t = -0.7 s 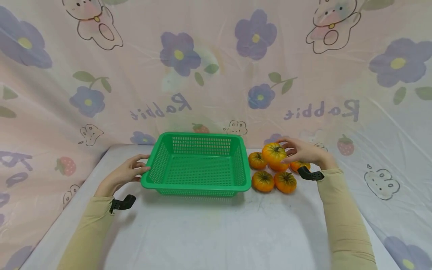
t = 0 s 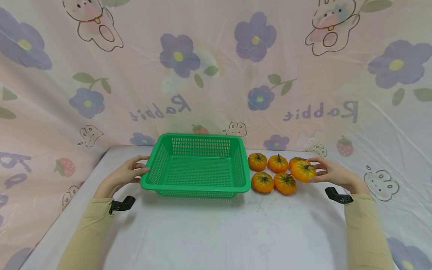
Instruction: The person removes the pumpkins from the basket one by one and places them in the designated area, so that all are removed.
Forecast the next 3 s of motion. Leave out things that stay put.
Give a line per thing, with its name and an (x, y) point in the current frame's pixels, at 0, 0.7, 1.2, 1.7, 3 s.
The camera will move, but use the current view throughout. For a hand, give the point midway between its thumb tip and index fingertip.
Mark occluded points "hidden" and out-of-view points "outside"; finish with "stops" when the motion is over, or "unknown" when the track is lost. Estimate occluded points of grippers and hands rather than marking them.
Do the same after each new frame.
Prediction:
small orange pumpkin: (303, 171) (313, 184) (311, 187) (306, 183) (306, 183)
right hand: (311, 171) (322, 184) (319, 188) (313, 182) (323, 172)

